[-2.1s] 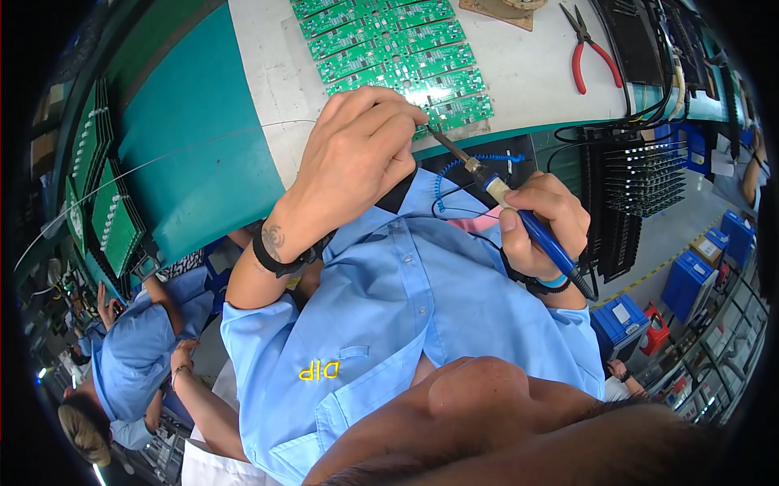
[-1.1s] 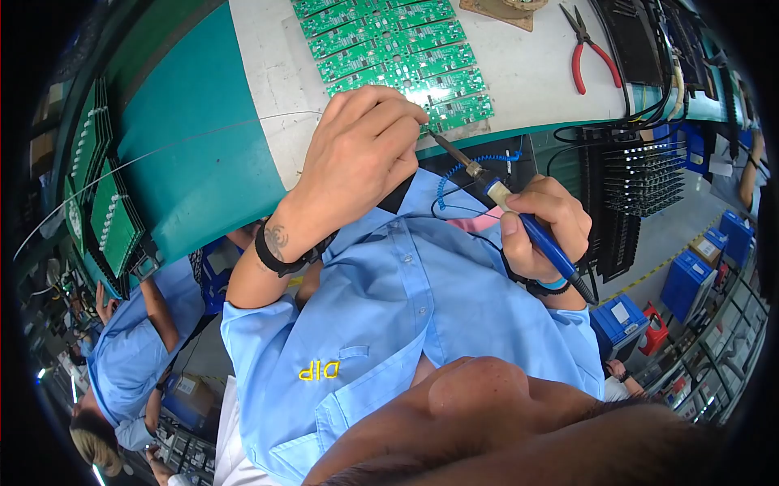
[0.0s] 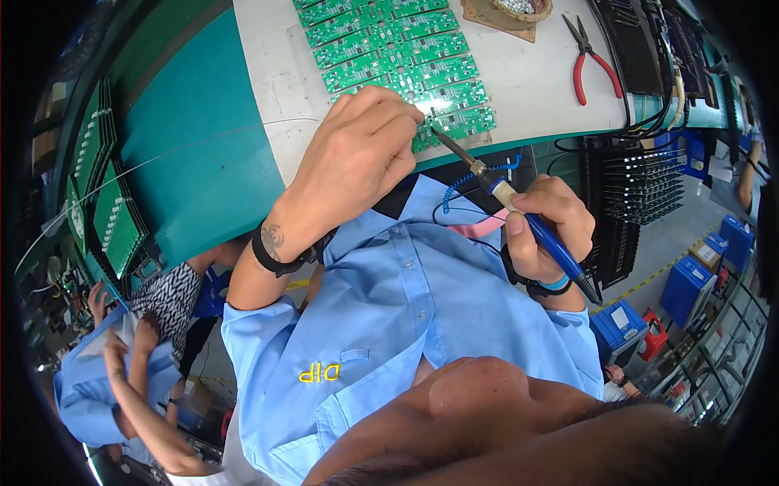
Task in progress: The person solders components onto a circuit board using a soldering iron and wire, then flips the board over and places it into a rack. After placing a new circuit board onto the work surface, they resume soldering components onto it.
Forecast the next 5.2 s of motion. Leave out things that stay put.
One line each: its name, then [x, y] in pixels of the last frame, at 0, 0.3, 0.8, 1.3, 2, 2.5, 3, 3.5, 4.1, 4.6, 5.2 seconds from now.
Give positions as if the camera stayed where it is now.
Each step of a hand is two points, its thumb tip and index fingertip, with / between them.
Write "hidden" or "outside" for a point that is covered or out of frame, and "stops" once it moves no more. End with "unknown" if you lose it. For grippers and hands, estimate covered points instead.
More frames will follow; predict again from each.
blue-handled soldering iron: [512, 200] [509, 200] [507, 198] [502, 197] [501, 196] [501, 199] [504, 199] [569, 102] [532, 161] [524, 182] [505, 181]
thin solder wire: [185, 145] [185, 146] [184, 139] [183, 142] [183, 131] [185, 120] [186, 123] [183, 124] [170, 137] [178, 150] [186, 146]
left hand: [400, 146]/[404, 136] [402, 149]/[405, 137] [401, 147]/[410, 132] [402, 146]/[413, 128] [405, 148]/[413, 132] [408, 149]/[414, 133] [408, 148]/[414, 134] [404, 146]/[410, 134] [384, 123]/[381, 115] [396, 120]/[398, 111] [395, 134]/[412, 110]
right hand: [507, 215]/[520, 195] [501, 214]/[515, 195] [501, 212]/[514, 193] [494, 209]/[508, 193] [492, 208]/[507, 192] [495, 209]/[507, 193] [496, 210]/[510, 193] [544, 119]/[553, 102] [533, 184]/[538, 158] [522, 195]/[528, 172] [502, 192]/[507, 174]

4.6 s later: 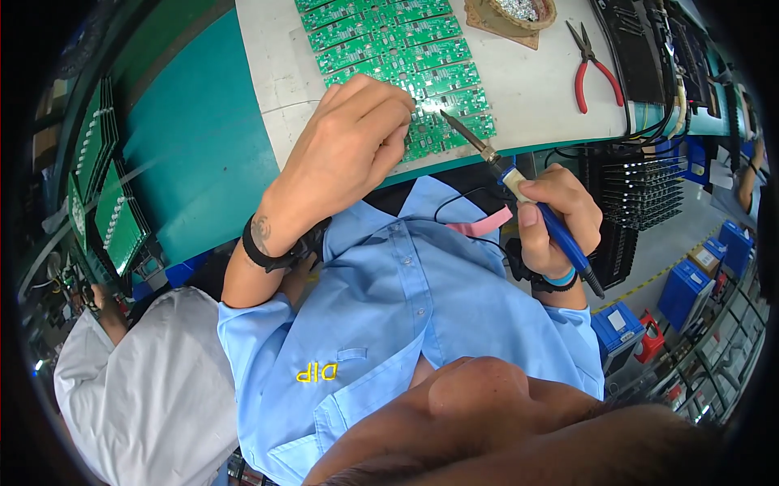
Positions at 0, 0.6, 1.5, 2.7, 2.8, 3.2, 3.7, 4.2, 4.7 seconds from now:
blue-handled soldering iron: [522, 191] [503, 189] [499, 191] [500, 191] [500, 191] [502, 192] [503, 193] [563, 117] [516, 183]
thin solder wire: [180, 153] [189, 149] [193, 158] [192, 161] [192, 164] [193, 154] [191, 160] [178, 142] [183, 154]
left hand: [398, 126]/[399, 117] [396, 139]/[413, 115] [401, 138]/[410, 122] [405, 133]/[415, 121] [406, 133]/[415, 121] [406, 134]/[417, 120] [406, 137]/[416, 123] [401, 130]/[405, 120] [403, 129]/[405, 121]
right hand: [520, 204]/[526, 181] [500, 200]/[505, 182] [493, 198]/[498, 185] [497, 199]/[503, 182] [496, 199]/[503, 182] [496, 200]/[504, 183] [502, 201]/[509, 183] [551, 133]/[561, 115] [513, 186]/[517, 172]

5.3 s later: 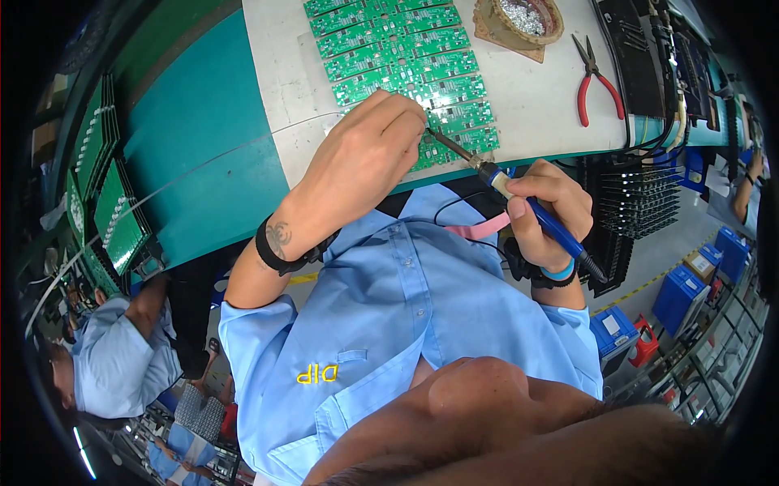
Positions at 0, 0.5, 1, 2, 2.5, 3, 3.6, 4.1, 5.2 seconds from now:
blue-handled soldering iron: [514, 192] [511, 194] [529, 183] [509, 191] [513, 194] [501, 192] stops
thin solder wire: [192, 168] [197, 178] [174, 102] [193, 75] [200, 60] [200, 75] [199, 88] [200, 93] [198, 103]
left hand: [411, 139]/[414, 133] [410, 141]/[415, 131] [397, 124]/[394, 114] [389, 125]/[387, 119] [394, 126]/[400, 118] [395, 127]/[397, 121] [394, 129]/[407, 116] [398, 134]/[414, 115] [405, 128]/[405, 124]
right hand: [507, 196]/[513, 183] [508, 198]/[513, 183] [524, 193]/[530, 173] [506, 203]/[511, 184] [510, 201]/[515, 189] [496, 200]/[500, 182] [493, 198]/[498, 182] stops

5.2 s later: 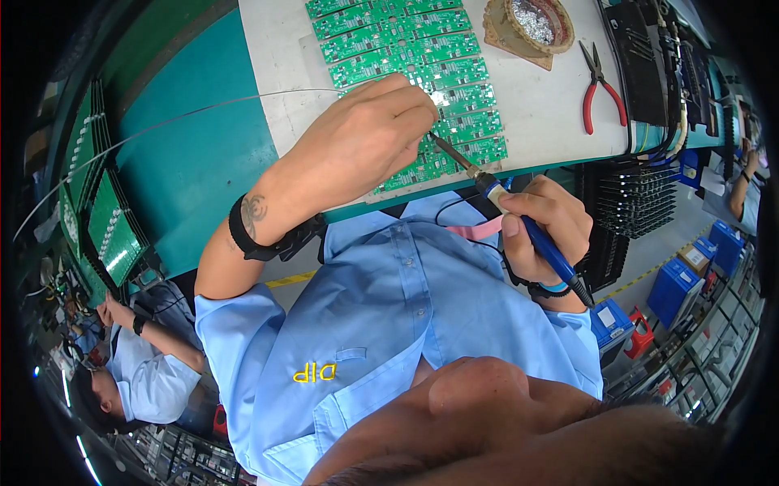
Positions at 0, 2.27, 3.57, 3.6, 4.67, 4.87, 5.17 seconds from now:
blue-handled soldering iron: [508, 204] [516, 198] [514, 187] [515, 186] [508, 187] stops
left hand: [413, 136]/[413, 132] [407, 127]/[417, 116] [408, 121]/[411, 114] [408, 120]/[411, 114] [409, 123]/[414, 115] stops
right hand: [499, 210]/[506, 198] [513, 203]/[520, 191] [511, 192]/[522, 179] [511, 192]/[522, 179] [505, 194]/[515, 184] stops

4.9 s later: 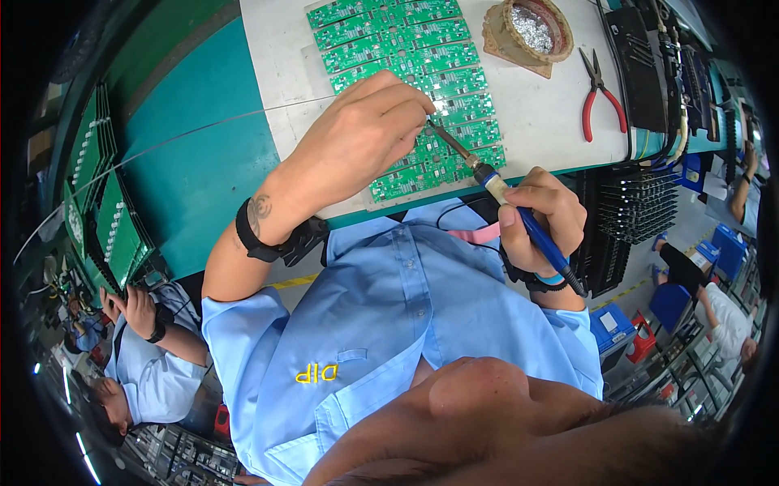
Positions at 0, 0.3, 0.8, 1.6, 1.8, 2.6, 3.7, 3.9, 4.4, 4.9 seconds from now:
blue-handled soldering iron: [505, 197] [507, 197] [499, 198] [569, 118] [564, 112] [560, 112] [580, 119] [542, 151] [506, 150] [555, 134]
thin solder wire: [197, 129] [198, 131] [190, 132] [286, 6] [280, 5] [261, 8] outside outside [248, 17] [216, 21]
left hand: [414, 131]/[417, 123] [415, 131]/[418, 123] [416, 132]/[421, 124] [433, 135]/[432, 121] [435, 133]/[432, 120] [434, 129]/[427, 121] [418, 65]/[411, 57] [470, 141]/[462, 123] [474, 165]/[468, 148] [441, 108]/[433, 95]
right hand: [502, 204]/[513, 193] [502, 205]/[513, 194] [502, 207]/[513, 195] [582, 135]/[588, 111] [578, 129]/[584, 105] [572, 124]/[578, 100] [582, 129]/[589, 100] [545, 151]/[567, 110] [509, 146]/[542, 108] [543, 130]/[567, 100]

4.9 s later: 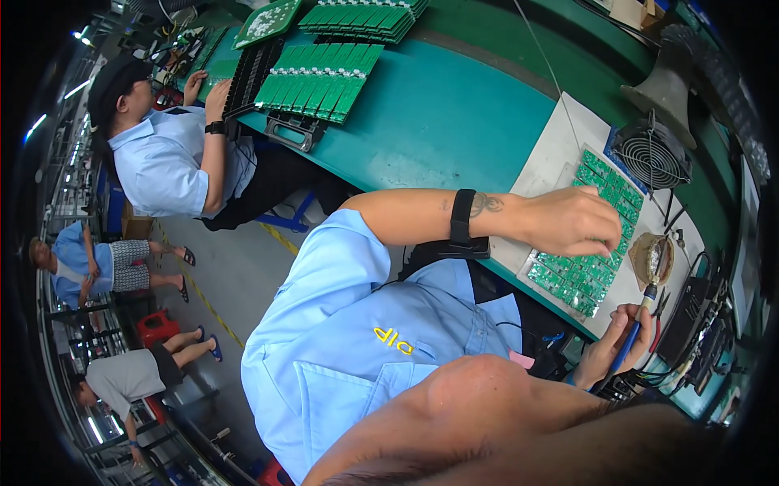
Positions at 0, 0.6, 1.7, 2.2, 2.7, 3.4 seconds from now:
blue-handled soldering iron: [646, 305] [644, 333] [615, 234] [615, 234] hidden hidden
thin solder wire: [561, 97] hidden [458, 124] stops
left hand: [600, 260]/[604, 251] [476, 234]/[471, 210] [431, 172]/[418, 185] [437, 235]/[438, 238] [339, 219]/[355, 210] [265, 69]/[263, 73]
right hand: [620, 316]/[643, 308] [638, 325]/[648, 322] [562, 329]/[547, 319] [234, 160]/[240, 173] [232, 88]/[238, 88] [450, 184]/[450, 196]

